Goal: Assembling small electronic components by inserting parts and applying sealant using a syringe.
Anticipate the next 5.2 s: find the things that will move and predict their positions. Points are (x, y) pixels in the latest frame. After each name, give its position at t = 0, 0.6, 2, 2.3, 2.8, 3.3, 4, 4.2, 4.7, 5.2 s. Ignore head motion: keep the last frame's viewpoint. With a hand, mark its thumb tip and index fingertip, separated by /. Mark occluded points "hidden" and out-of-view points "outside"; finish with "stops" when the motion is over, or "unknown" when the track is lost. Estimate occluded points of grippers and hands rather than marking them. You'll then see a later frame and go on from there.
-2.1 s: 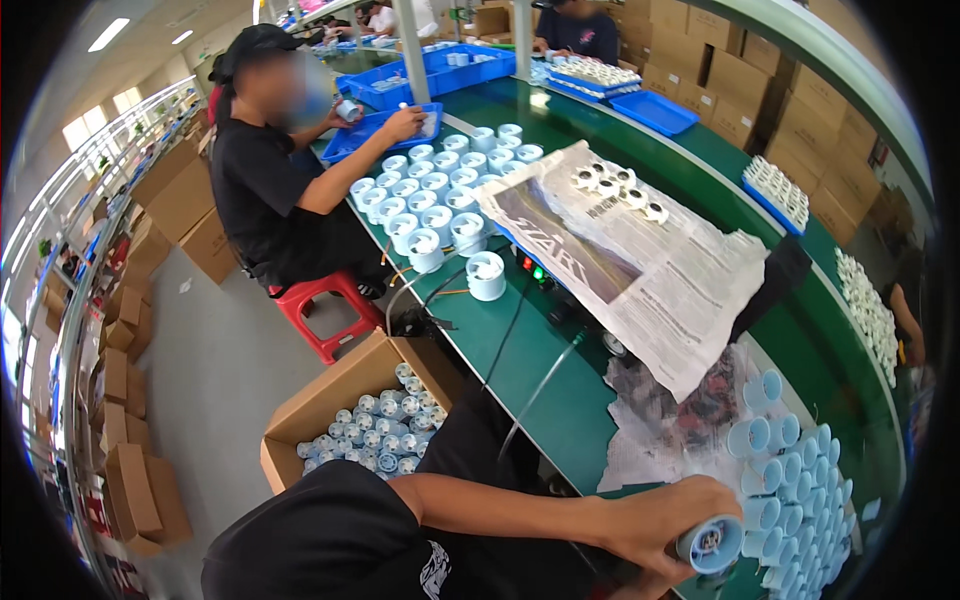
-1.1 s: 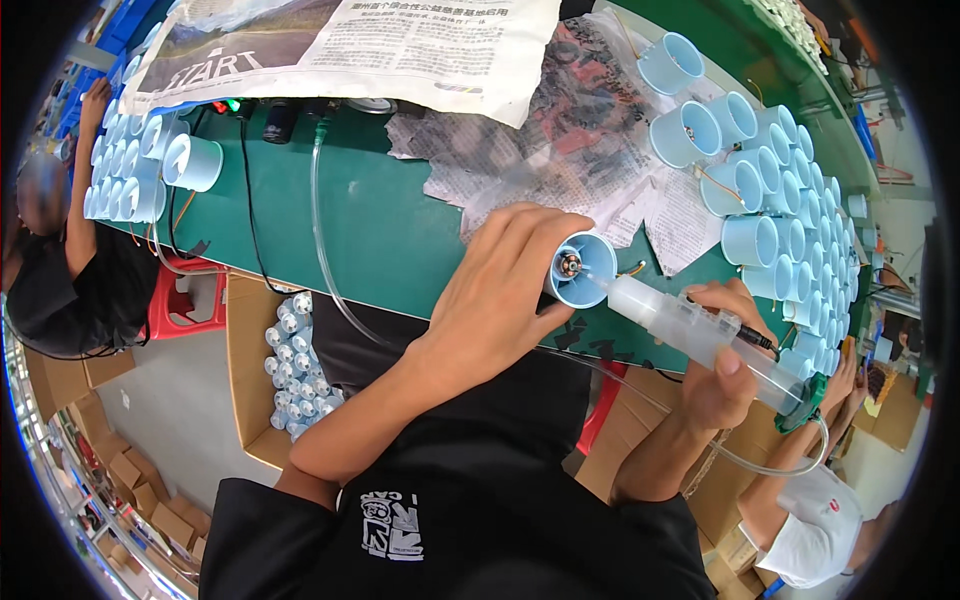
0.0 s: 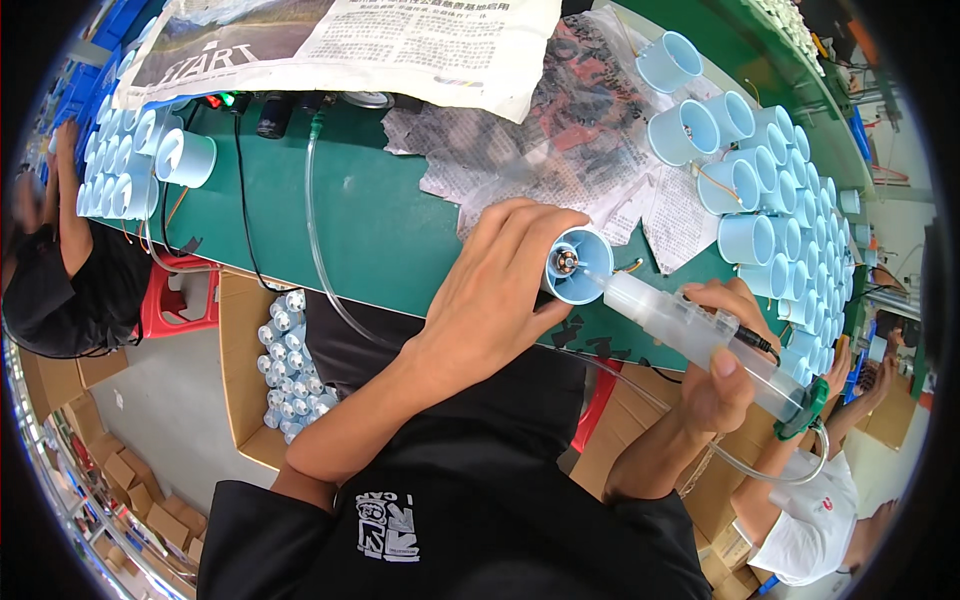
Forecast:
clear sealant syringe with hose: (702, 339) (643, 230) hidden (624, 223) stops
light blue fan housing: hidden (561, 263) (539, 271) (545, 263) (531, 263) (532, 254) (410, 304) (315, 379) (297, 355) (314, 308)
white fan impeller: hidden hidden (464, 85) (548, 263) (533, 262) (532, 252) (419, 299) (318, 378) (297, 356) hidden
right hand: (728, 365)/(695, 286) (693, 269)/(660, 252) (510, 124)/(526, 144) (581, 281)/(579, 277) (570, 261)/(573, 266) (613, 230)/(620, 286) (650, 275)/(623, 312) (654, 257)/(629, 298) (653, 244)/(637, 283) (652, 249)/(642, 291)

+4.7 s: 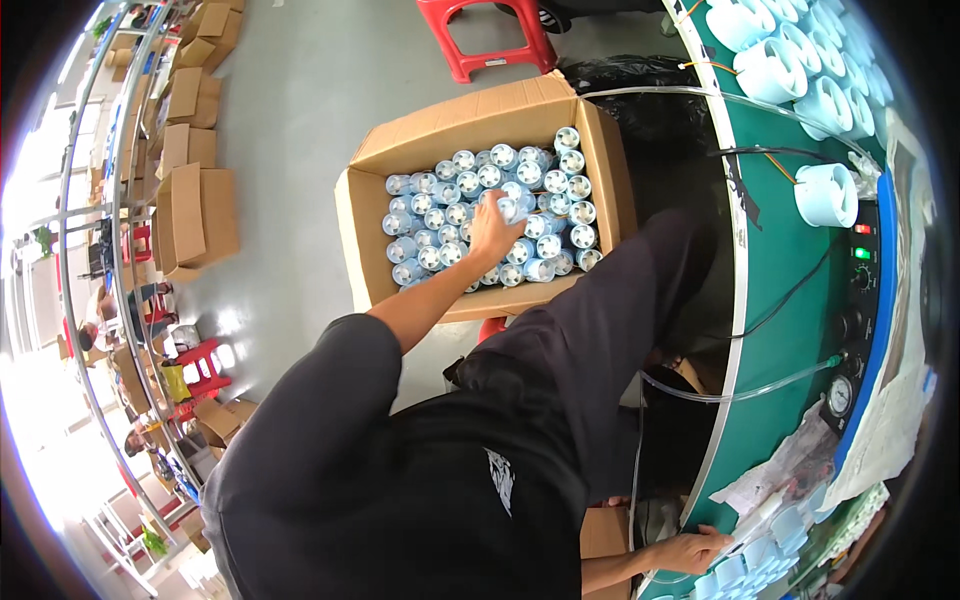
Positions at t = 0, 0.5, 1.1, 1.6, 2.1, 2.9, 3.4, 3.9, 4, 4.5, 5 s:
clear sealant syringe with hose: (754, 517) (754, 517) (754, 517) (754, 517) (754, 517) (697, 594) (700, 599) outside stops
light blue fan housing: (510, 207) (552, 196) hidden hidden hidden hidden hidden hidden hidden hidden hidden
light blue fan housing: outside outside outside outside (754, 590) (744, 586) (751, 566) (751, 566) (751, 565) (751, 565) hidden
left hand: (522, 224)/(499, 197) (556, 217)/(548, 188) (531, 196)/(529, 177) (651, 519)/(682, 530) (727, 549)/(760, 528) (695, 534)/(745, 528) (699, 510)/(753, 515) stops
right hand: (734, 538)/(702, 529) (730, 538)/(697, 534) (700, 535)/(682, 541) outside (690, 562)/(709, 536) outside/(710, 597) outside/(706, 578) stops

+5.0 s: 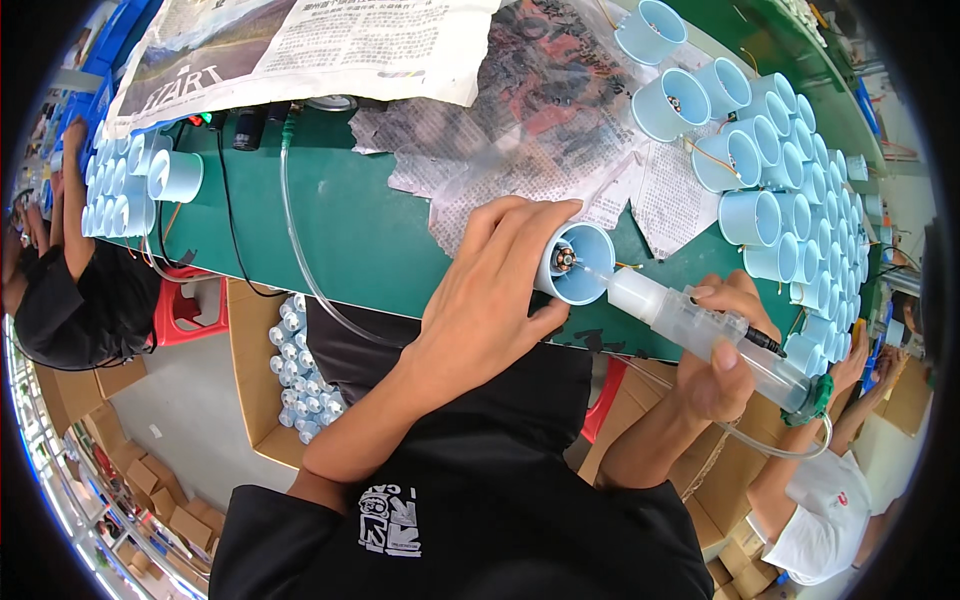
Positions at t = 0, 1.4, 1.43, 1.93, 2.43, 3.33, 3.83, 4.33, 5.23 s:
clear sealant syringe with hose: (708, 336) (646, 219) stops
light blue fan housing: hidden (523, 265) (525, 261) (536, 264) (544, 272) (535, 261) (526, 266) (513, 250) (135, 327)
white fan impeller: hidden outside outside outside outside (567, 268) (532, 261) (523, 248) (145, 330)
right hand: (724, 363)/(704, 288) (667, 262)/(626, 269) (657, 263)/(621, 281) outside outside (609, 269)/(603, 264) (576, 250)/(578, 243) (654, 228)/(653, 284) (626, 238)/(629, 282)

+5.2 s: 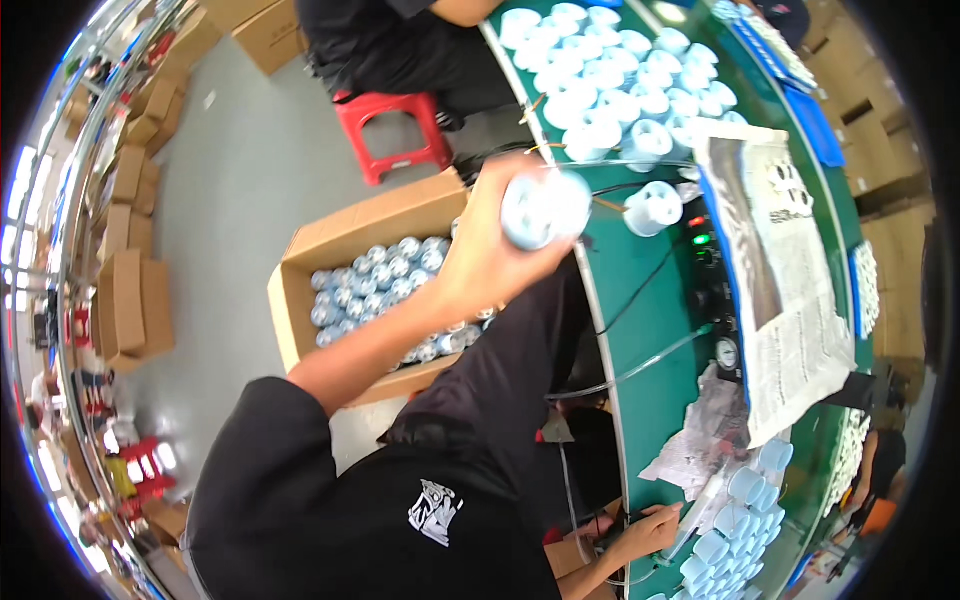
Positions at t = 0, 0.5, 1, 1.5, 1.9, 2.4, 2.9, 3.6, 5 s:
clear sealant syringe with hose: (694, 514) (694, 514) (694, 514) (694, 514) (694, 514) (645, 585) (679, 573) (681, 572) (701, 505)
light blue fan housing: (543, 208) (641, 13) hidden hidden hidden hidden hidden hidden hidden
light blue fan housing: outside outside outside (673, 550) (703, 512) (671, 549) (671, 490) (670, 497) (671, 470)
left hand: (570, 235)/(541, 165) (642, 39)/(662, 15) outside (636, 525)/(703, 495) (693, 534)/(723, 506) (657, 574)/(706, 546) (655, 500)/(698, 484) (654, 499)/(698, 487) (653, 485)/(698, 456)
right hand: (680, 504)/(651, 518) (660, 514)/(637, 524) (673, 599)/(665, 597) (656, 568)/(662, 574) (652, 550)/(663, 529) (669, 545)/(685, 533) (685, 586)/(691, 554) (688, 580)/(689, 550) (683, 541)/(680, 520)

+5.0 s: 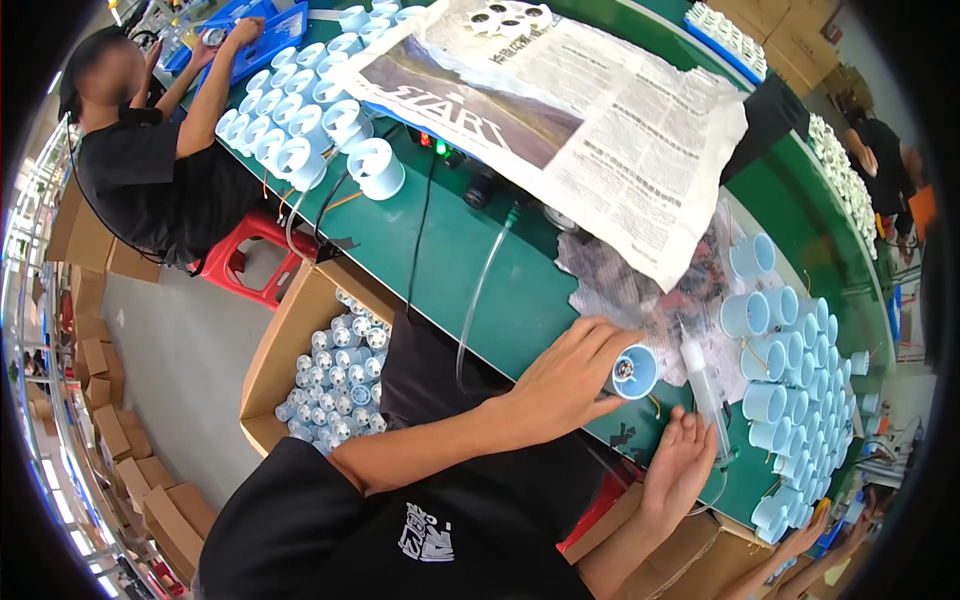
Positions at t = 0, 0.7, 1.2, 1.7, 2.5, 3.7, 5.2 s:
light blue fan housing: (631, 372) (645, 381) (637, 395) (626, 382) (620, 380) (443, 442) hidden
white fan impeller: (483, 21) (483, 21) (448, 44) (679, 342) (629, 380) (432, 441) hidden
left hand: (621, 402)/(643, 340) (626, 411)/(648, 346) (620, 421)/(645, 358) (600, 405)/(635, 347) (595, 402)/(634, 345) (464, 462)/(434, 411) (336, 346)/(334, 339)
right hand: (721, 425)/(701, 406) (505, 54)/(501, 47) (488, 83)/(486, 78) (675, 372)/(676, 373) (647, 387)/(641, 412) (706, 393)/(684, 433) (643, 416)/(634, 437)

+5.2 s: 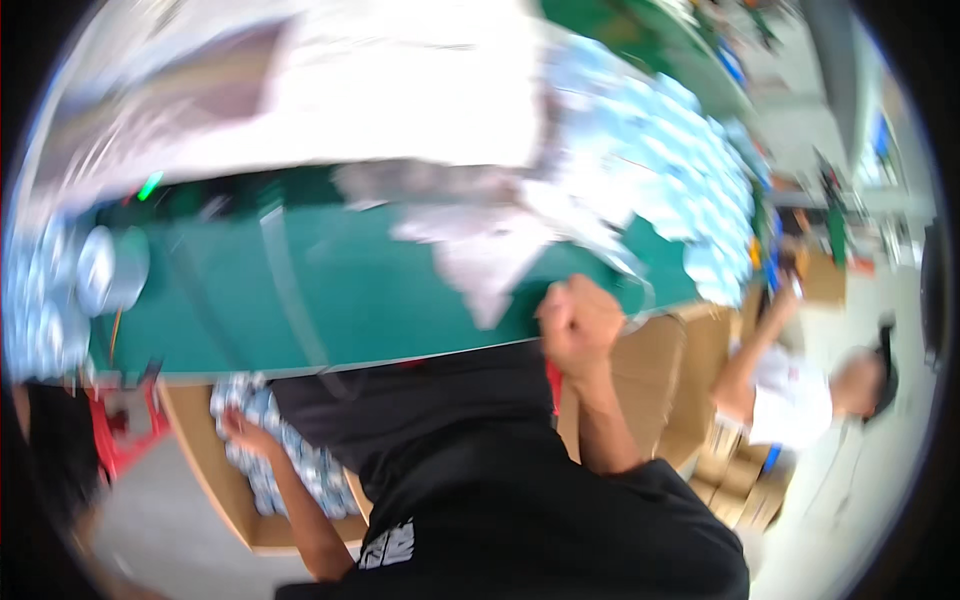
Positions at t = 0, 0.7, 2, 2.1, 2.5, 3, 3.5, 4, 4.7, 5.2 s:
clear sealant syringe with hose: (578, 225) (578, 225) (690, 266) (692, 291) (674, 308) (679, 304) (678, 310) (693, 273) (593, 228) (593, 207)
light blue fan housing: (708, 265) (677, 283) (549, 273) (545, 274) (559, 281) (558, 281) (555, 278) (553, 275) (559, 258) (569, 261)
left hand: (228, 417)/(221, 413) (589, 367)/(619, 303) (556, 300)/(550, 238) (540, 305)/(543, 240) (545, 313)/(560, 243) (540, 311)/(557, 241) unknown
right hand: (557, 292)/(561, 317) (670, 310)/(682, 308) (718, 277)/(692, 232) (729, 303)/(698, 258) (692, 314)/(660, 269) (703, 310)/(656, 269) (704, 315)/(656, 276) (714, 285)/(686, 261) (639, 248)/(589, 246) (672, 217)/(616, 227)

